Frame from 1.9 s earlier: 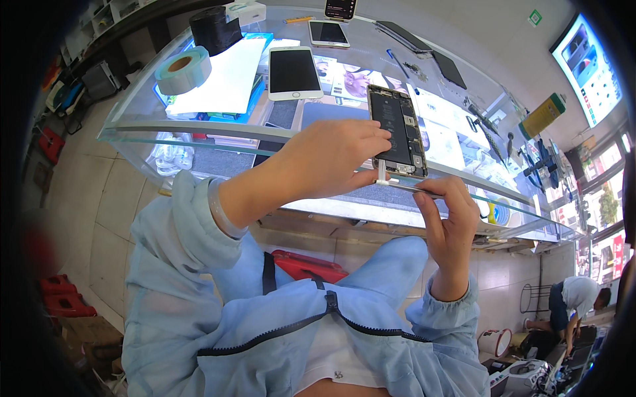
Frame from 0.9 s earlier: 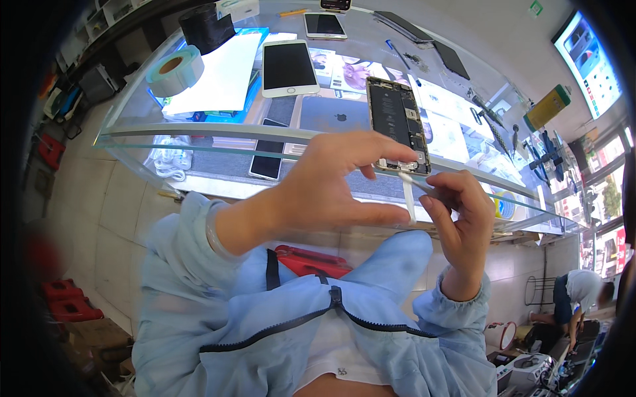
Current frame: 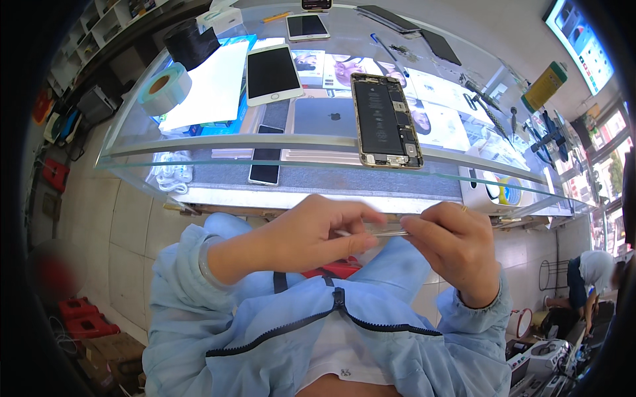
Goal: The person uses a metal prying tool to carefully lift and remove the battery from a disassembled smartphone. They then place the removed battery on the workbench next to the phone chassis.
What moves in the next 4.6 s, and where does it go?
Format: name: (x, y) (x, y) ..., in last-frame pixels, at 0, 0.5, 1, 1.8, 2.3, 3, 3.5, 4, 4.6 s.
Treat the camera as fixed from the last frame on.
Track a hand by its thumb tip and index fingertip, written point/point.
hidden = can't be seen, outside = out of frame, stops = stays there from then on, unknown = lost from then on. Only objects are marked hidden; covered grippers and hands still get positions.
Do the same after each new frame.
metal tweezers: (392, 233) (401, 286) (465, 239) (527, 36) (435, 50) (424, 54) (440, 102) (431, 99) (431, 99)
left hand: (369, 244)/(371, 238) (365, 298)/(355, 292) (325, 242)/(323, 246) (410, 66)/(417, 71) (355, 86)/(367, 54) (363, 169)/(381, 83) (361, 163)/(383, 79) (359, 165)/(381, 89) (364, 173)/(386, 87)
right hand: (413, 236)/(410, 224) (418, 290)/(426, 275) (480, 242)/(488, 232) (495, 43)/(486, 39) (433, 54)/(440, 60) (426, 67)/(422, 60) (452, 116)/(450, 106) (432, 124)/(429, 110) (419, 145)/(414, 130)

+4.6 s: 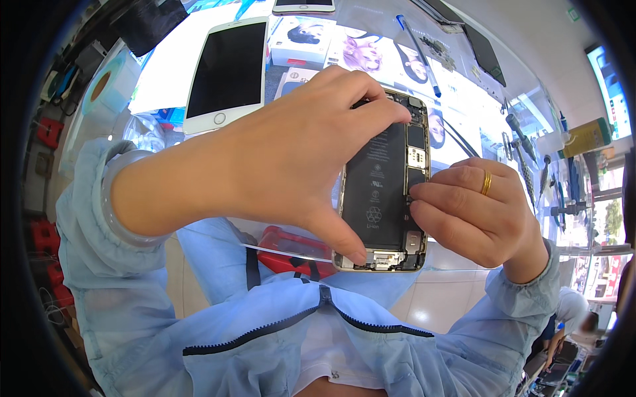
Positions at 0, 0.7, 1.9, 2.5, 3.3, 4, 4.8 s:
black phone battery: (376, 181) (382, 182) (417, 121) (437, 115) (442, 124) (486, 90) (459, 108)
left hand: (341, 245)/(406, 120) (346, 223)/(394, 110) (425, 69)/(408, 23) (453, 119)/(453, 104) (437, 20)/(439, 88) outside/(411, 54) (341, 156)/(357, 84)
right hand: (428, 219)/(427, 205) (429, 208)/(434, 191) (434, 199)/(423, 156) (448, 176)/(441, 154) (443, 195)/(435, 168) (507, 137)/(494, 120) (475, 152)/(467, 110)

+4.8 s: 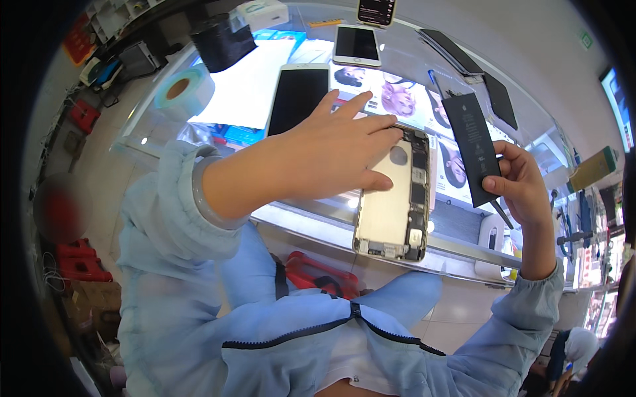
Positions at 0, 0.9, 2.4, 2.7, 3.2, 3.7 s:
black phone battery: (473, 149) (451, 189) (447, 190) (447, 189) (450, 187) (384, 146)
opened phone chassis: (394, 194) (394, 194) (394, 194) (394, 194) (388, 173) (273, 90)
white-framed phone screen assembly: (299, 99) (307, 90) (378, 167) (383, 179) (385, 169) (261, 88)
left hand: (381, 183)/(396, 128) (283, 116)/(305, 93) (360, 226)/(384, 193) (377, 244)/(399, 219) (399, 263)/(420, 220) (288, 141)/(293, 113)
right hand: (483, 184)/(479, 150) (453, 223)/(458, 173) (449, 222)/(453, 177) (449, 222)/(453, 177) (450, 221)/(455, 174) (381, 172)/(389, 142)

